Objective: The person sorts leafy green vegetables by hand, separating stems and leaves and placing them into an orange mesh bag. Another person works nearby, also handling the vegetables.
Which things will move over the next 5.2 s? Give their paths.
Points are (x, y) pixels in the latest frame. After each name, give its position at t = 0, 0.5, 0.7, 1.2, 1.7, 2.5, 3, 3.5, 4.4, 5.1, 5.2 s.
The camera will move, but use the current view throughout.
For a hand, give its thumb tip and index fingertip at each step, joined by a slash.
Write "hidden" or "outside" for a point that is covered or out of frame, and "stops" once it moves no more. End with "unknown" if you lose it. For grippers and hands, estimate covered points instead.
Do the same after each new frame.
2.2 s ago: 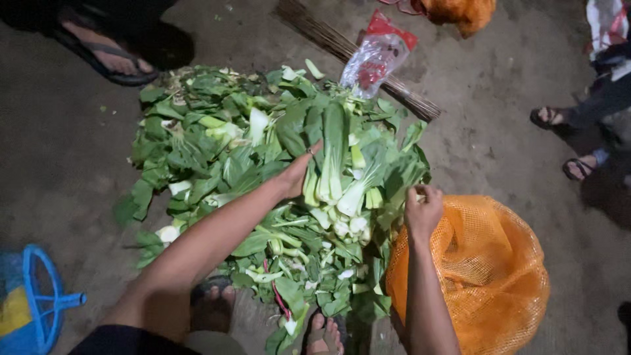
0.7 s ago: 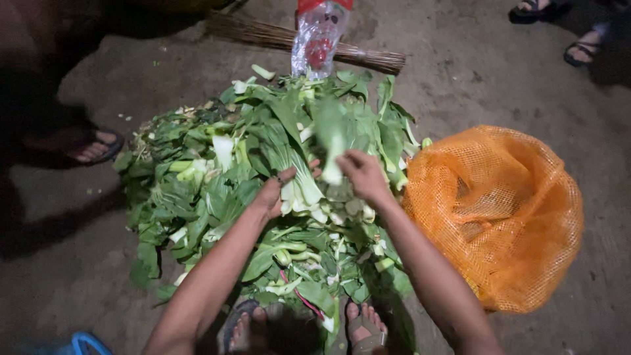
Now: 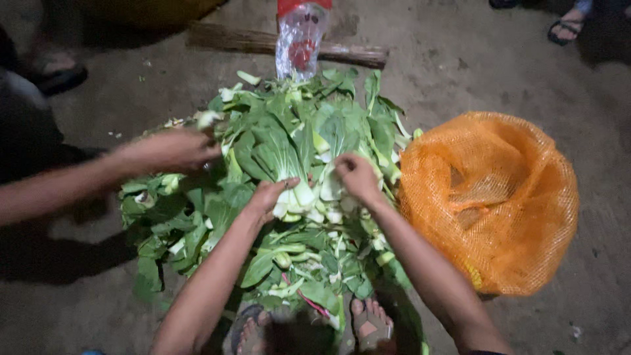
bunch of bok choy: (282, 170) (291, 163) (290, 161) (288, 165) (287, 149) (290, 156) (285, 152) (281, 151) (268, 130) (285, 150) (282, 150)
left hand: (296, 180)/(307, 180) (305, 169)/(315, 167) (298, 157)/(316, 162) (303, 177)/(307, 166) (293, 154)/(306, 154) (261, 145)/(302, 152) (260, 145)/(302, 152) (295, 159)/(307, 162) (249, 119)/(280, 121) (302, 163)/(299, 153) (301, 163)/(298, 154)
right hand: (337, 164)/(334, 161) (380, 147)/(376, 145) (379, 138)/(377, 135) (318, 180)/(321, 181) (334, 182)/(348, 169) (297, 172)/(308, 174) (298, 171)/(308, 174) (295, 181)/(304, 168) (318, 198)/(324, 184) (371, 145)/(374, 133) (358, 150)/(362, 136)

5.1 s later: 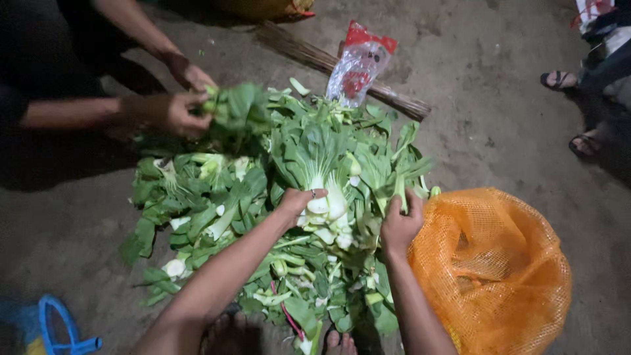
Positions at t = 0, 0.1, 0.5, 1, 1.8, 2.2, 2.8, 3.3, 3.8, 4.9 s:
bunch of bok choy: (315, 173) (313, 171) (307, 168) (313, 169) (297, 165) (308, 177) (306, 169) (310, 169) (296, 163) (293, 159)
left hand: (327, 190)/(326, 179) (327, 190)/(325, 180) (326, 187)/(326, 191) (314, 186)/(315, 178) (315, 174)/(317, 183) (316, 181)/(316, 175) (318, 171)/(320, 170) (295, 160)/(319, 169) (313, 164)/(314, 162) (316, 160)/(316, 165)
right hand: (399, 195)/(404, 186) (387, 196)/(393, 185) (319, 222)/(319, 209) (375, 199)/(381, 186) (307, 210)/(313, 182) (337, 217)/(339, 196) (410, 198)/(421, 179) (341, 204)/(361, 179) (358, 207)/(344, 184) (303, 197)/(299, 177)

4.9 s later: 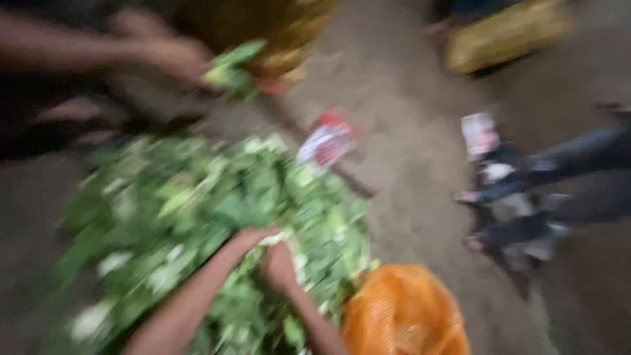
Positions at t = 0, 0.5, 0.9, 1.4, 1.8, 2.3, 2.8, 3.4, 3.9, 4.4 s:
bunch of bok choy: (261, 212) (248, 211) (237, 210) (223, 209) (242, 224) (266, 223) (268, 230) (259, 241) (259, 245) (244, 211)
right hand: (261, 251)/(261, 229) (289, 236)/(301, 215) unknown

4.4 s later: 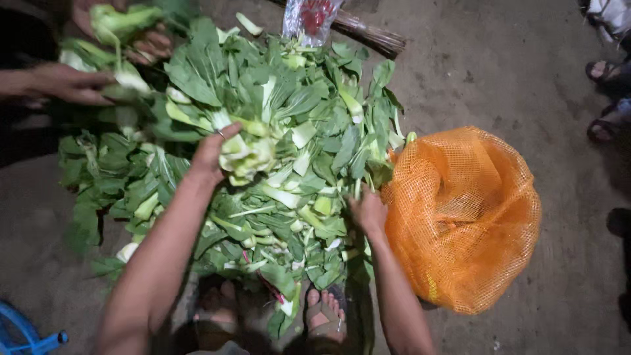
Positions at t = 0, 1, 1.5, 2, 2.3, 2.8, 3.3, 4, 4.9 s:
bunch of bok choy: (232, 118) (247, 132) (249, 149) (238, 139) (218, 148) (222, 131) (230, 131) (211, 131) (221, 162)
left hand: (240, 126)/(252, 125) (262, 144)/(273, 143) (267, 157)/(269, 155) (243, 145)/(258, 146) (219, 149)/(240, 150) (227, 131)/(250, 135) (227, 131)/(252, 136) (209, 129)/(224, 128) (237, 159)/(245, 161)
right hand: (348, 192)/(361, 183) (278, 169)/(284, 165) (371, 157)/(385, 148) (293, 228)/(304, 190) (346, 163)/(357, 139) (287, 115)/(265, 93) (311, 120)/(288, 89) (345, 134)/(306, 103) (285, 220)/(295, 205)

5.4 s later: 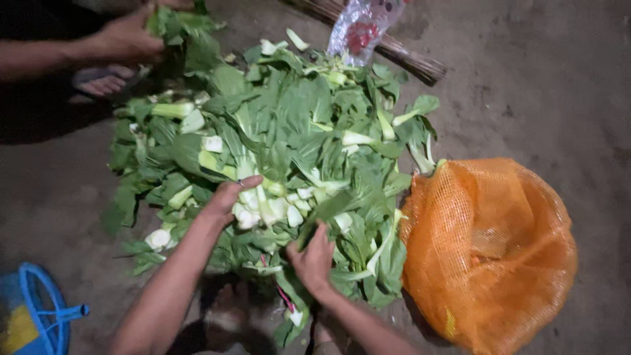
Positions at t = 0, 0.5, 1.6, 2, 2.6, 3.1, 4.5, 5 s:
bunch of bok choy: (246, 173) (260, 167) (264, 183) (256, 179) (258, 185) (259, 186) outside (483, 243)
left hand: (262, 178)/(271, 179) (274, 171)/(279, 172) (269, 177)/(279, 186) (270, 185)/(277, 186) (262, 187)/(274, 190) (269, 186)/(281, 188) (282, 254)/(291, 256) (271, 249)/(276, 252)
right hand: (292, 239)/(319, 219) (301, 207)/(306, 173) (544, 182)/(617, 184) (252, 255)/(258, 212) (349, 146)/(362, 150) (515, 189)/(535, 179) (567, 315)/(601, 312) (454, 266)/(466, 245)

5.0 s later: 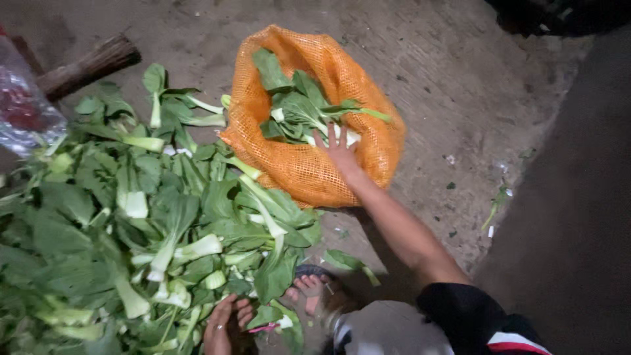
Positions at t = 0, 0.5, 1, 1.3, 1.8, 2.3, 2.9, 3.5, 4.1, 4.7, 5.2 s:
bunch of bok choy: (311, 108) (292, 110) stops
small bunch of bok choy: hidden hidden hidden (108, 227) (73, 215) (78, 245) (62, 270) (85, 253) (32, 287) (81, 251) (84, 246)
left hand: (223, 301)/(234, 293) (144, 216)/(135, 194) (122, 210)/(99, 198) (111, 216)/(124, 213) (78, 206)/(85, 197) (52, 250)/(82, 231) (67, 267)/(74, 256) (112, 253)/(120, 240) (56, 283)/(58, 271) (90, 256)/(114, 239) (73, 277)/(113, 235)
right hand: (320, 144)/(308, 122) (193, 137)/(175, 126) (182, 259)/(152, 231) (153, 234)/(125, 236) (110, 229)/(70, 191) (78, 167)/(83, 144) (154, 246)/(144, 228) (74, 188)/(66, 152) (133, 253)/(106, 235) (116, 246)/(105, 220) (99, 227)/(105, 226)

